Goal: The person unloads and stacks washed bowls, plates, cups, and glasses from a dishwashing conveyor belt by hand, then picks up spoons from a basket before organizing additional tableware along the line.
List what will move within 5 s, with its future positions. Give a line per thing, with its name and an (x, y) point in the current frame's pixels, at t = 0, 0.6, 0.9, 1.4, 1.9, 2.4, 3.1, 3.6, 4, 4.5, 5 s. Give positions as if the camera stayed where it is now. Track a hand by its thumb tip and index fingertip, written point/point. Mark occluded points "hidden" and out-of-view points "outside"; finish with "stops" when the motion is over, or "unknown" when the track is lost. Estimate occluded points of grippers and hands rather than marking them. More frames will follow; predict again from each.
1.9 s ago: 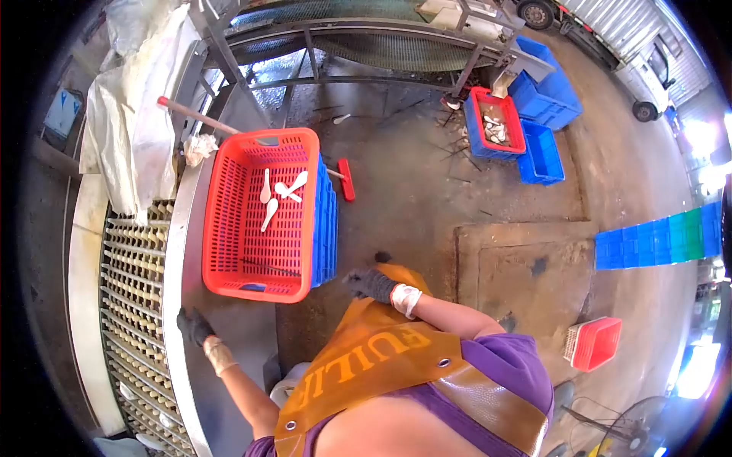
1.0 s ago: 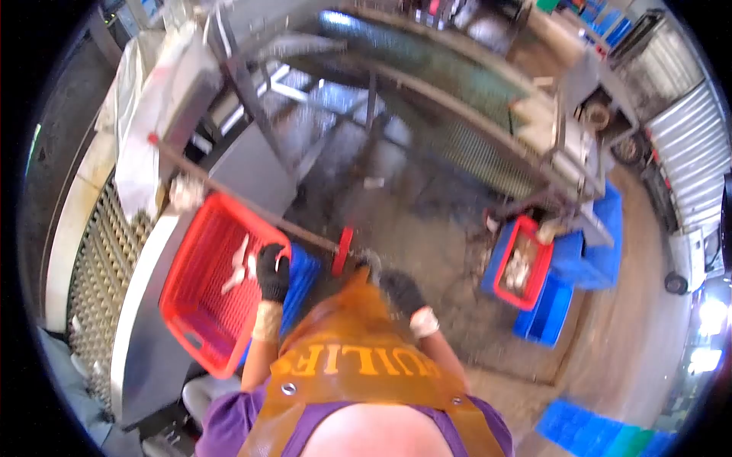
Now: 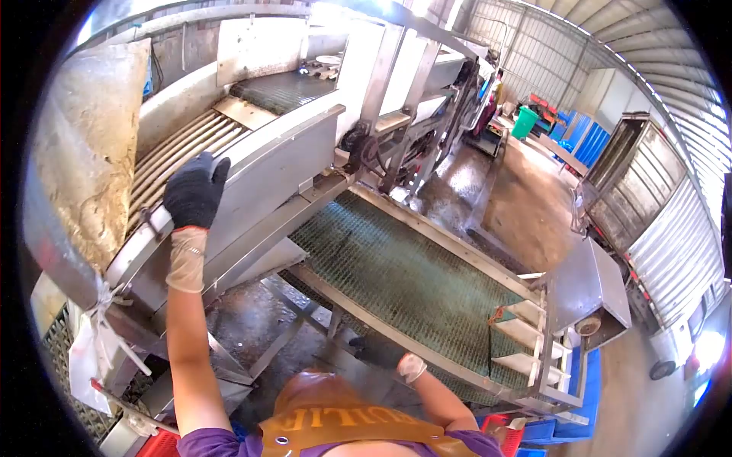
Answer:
long metal pole: hidden hidden (469, 40) (466, 16) (390, 22) outside outside (398, 17) outside (393, 27) (391, 8)
left hand: (223, 162)/(206, 158) (205, 174)/(193, 162) (201, 168)/(194, 163) (180, 206)/(169, 206) (221, 170)/(201, 161) (226, 168)/(203, 159) (225, 165)/(202, 162) (225, 164)/(200, 158) (229, 166)/(206, 160) (222, 164)/(198, 161) (231, 168)/(208, 161)
right hand: (356, 353)/(352, 341) (436, 107)/(435, 101) (474, 46)/(477, 46) (492, 13)/(492, 11) outside outside outside outside unknown

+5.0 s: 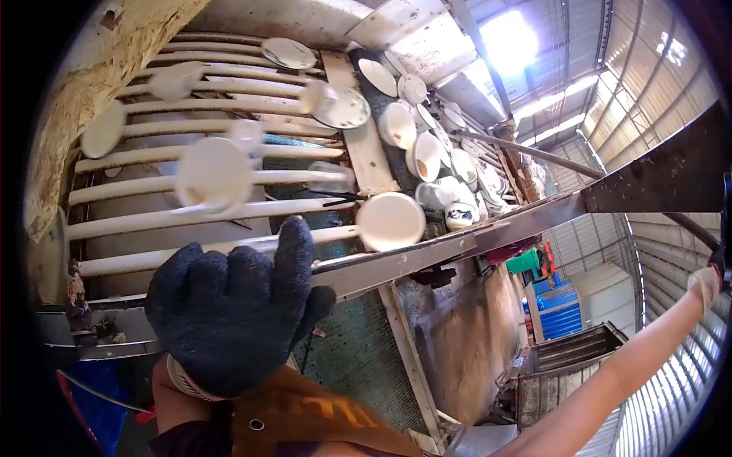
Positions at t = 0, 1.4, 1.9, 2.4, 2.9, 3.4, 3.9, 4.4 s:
long metal pole: (583, 169) hidden (629, 220) hidden hidden hidden hidden hidden

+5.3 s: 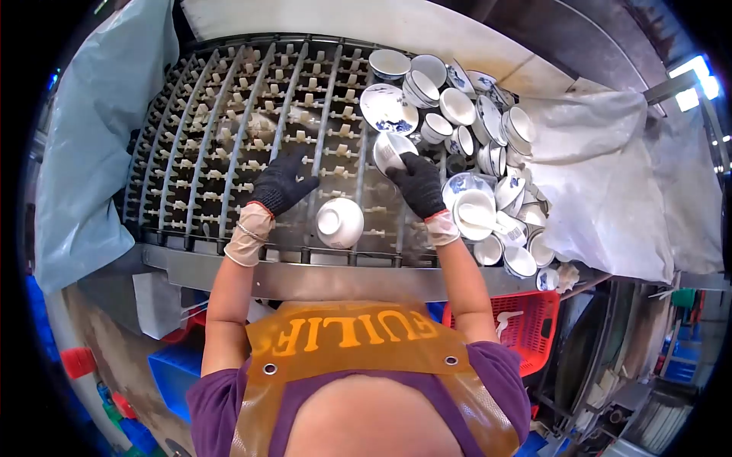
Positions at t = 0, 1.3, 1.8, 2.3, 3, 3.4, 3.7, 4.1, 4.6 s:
blue-patterned plate: (389, 109) (329, 68) (330, 79) stops
white bowl: (393, 152) (333, 160) stops
blue-patterned bowl: (420, 91) (415, 91) (362, 109) (355, 119) stops
small blue-patterned bowl: (424, 85) (419, 83) (382, 101) (393, 126) stops
blue floral bowl: (389, 63) (389, 63) (389, 63) (374, 59) (356, 82) stops
white bowl: (457, 106) (457, 106) (457, 106) (457, 106) (457, 106) (457, 106) (458, 107) (403, 91) (404, 96)
blue-patterned plate: (460, 78) (460, 78) (460, 78) (460, 78) (475, 86) (483, 91) (440, 70) (430, 73) (430, 73)
blue-patterned plate: (489, 119) (489, 119) (489, 119) (489, 119) (489, 119) (489, 119) (489, 119) (504, 128) (487, 96)
left hand: (315, 181)/(305, 154) (341, 74)/(330, 75) (349, 75)/(333, 75) (375, 85)/(371, 54) (397, 103)/(393, 74) (422, 119)/(429, 99) (453, 127)/(454, 122) (399, 71)/(396, 73) (458, 149)/(468, 144)
right hand: (388, 170)/(392, 164) (403, 124)/(413, 107) (387, 92)/(384, 90) (379, 66)/(381, 64) (437, 77)/(439, 71) (498, 102)/(497, 99) (462, 74)/(455, 74) (484, 114)/(480, 104) (497, 86)/(497, 85)

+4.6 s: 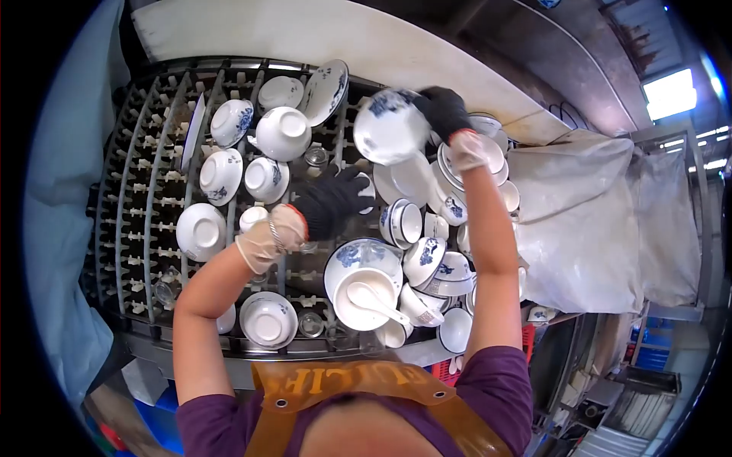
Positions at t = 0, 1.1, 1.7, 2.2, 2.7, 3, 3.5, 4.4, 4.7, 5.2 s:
blue-patterned plate: (391, 126) (361, 123) stops
white ceramic spoon: (371, 299) (371, 299) (371, 299) (371, 299) (371, 299) (371, 299) (371, 299) (371, 299) (407, 306) (511, 294)
wide white bowl: (365, 299) (365, 299) (365, 299) (365, 299) (365, 299) (365, 299) (361, 300) (354, 301) (396, 284) hidden
blue-patterned plate: (361, 270) (361, 270) (361, 270) (361, 270) (361, 270) (361, 270) (361, 269) (361, 269) (387, 249) hidden
large white plate: hidden (445, 198) (445, 198) (445, 198) (445, 198) (445, 198) (445, 198) (482, 190) (473, 201) (458, 220)
left hand: (345, 208)/(360, 199) (355, 218)/(364, 206) (437, 216)/(437, 184) (502, 186)/(485, 154) (483, 153)/(479, 140) (452, 127)/(428, 110) (466, 142)/(454, 115) (333, 298)/(318, 270) (388, 295)/(365, 266) (486, 318)/(495, 291)
right hand: (411, 107)/(416, 102) (394, 239)/(387, 231) (496, 221)/(490, 204) (538, 196)/(542, 181) (502, 132)/(500, 122) (491, 149)/(492, 131) (511, 192)/(511, 174) (497, 197)/(491, 178) (395, 248)/(376, 226) (465, 206)/(475, 193)

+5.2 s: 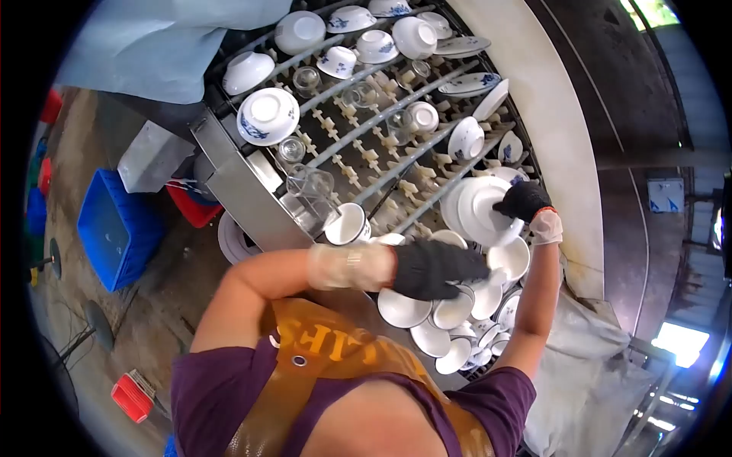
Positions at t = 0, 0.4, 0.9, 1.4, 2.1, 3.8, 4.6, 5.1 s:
large white plate: (480, 209) (467, 196) (467, 196) (467, 196) (467, 196) (456, 196) (446, 178) (446, 178)
white bowl with printed mark: hidden (380, 260) (380, 260) (380, 260) (380, 260) (380, 260) (382, 265) (434, 262)
small blue-patterned cup: (347, 225) (347, 225) (347, 225) (347, 225) (364, 226) (407, 179) (381, 195) (381, 195)
clear drinking glass: (311, 185) (318, 206) (360, 166) (359, 165) (359, 165) hidden hidden hidden
left hand: (449, 287)/(479, 266) (313, 194)/(335, 168) (350, 198)/(361, 162) (317, 119)/(318, 104) (350, 234)/(371, 211) (395, 185)/(412, 161) (377, 270)/(387, 246) (434, 277)/(427, 255)
right hand: (495, 203)/(509, 203) (401, 134)/(397, 119) (369, 107)/(366, 94) (404, 134)/(402, 133) (455, 167)/(464, 157) (494, 216)/(483, 203) (503, 277)/(504, 271) (506, 226)/(509, 217)

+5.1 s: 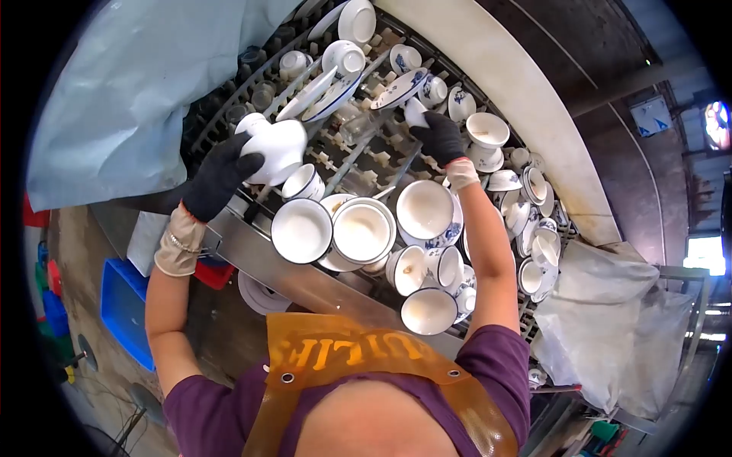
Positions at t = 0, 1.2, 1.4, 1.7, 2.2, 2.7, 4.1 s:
white bowl with printed mark: (274, 152) (317, 124) stops
dark-rimmed white bowl: (301, 231) (301, 231) (301, 231) (298, 226) (341, 275) stops
blue floral plate: (340, 232) (340, 232) (340, 232) (340, 232) (340, 232) (340, 232) (420, 249)
left hand: (265, 160)/(267, 149) (405, 158)/(403, 131) (360, 153)/(357, 129) (306, 199)/(293, 174) (325, 210)/(326, 198) (287, 164)/(271, 142) (413, 286)/(417, 251)
right hand: (416, 126)/(419, 118) (433, 198)/(425, 187) (383, 196)/(380, 183) (345, 188)/(347, 144) (384, 142)/(401, 111) (424, 118)/(423, 121) (434, 239)/(439, 208)

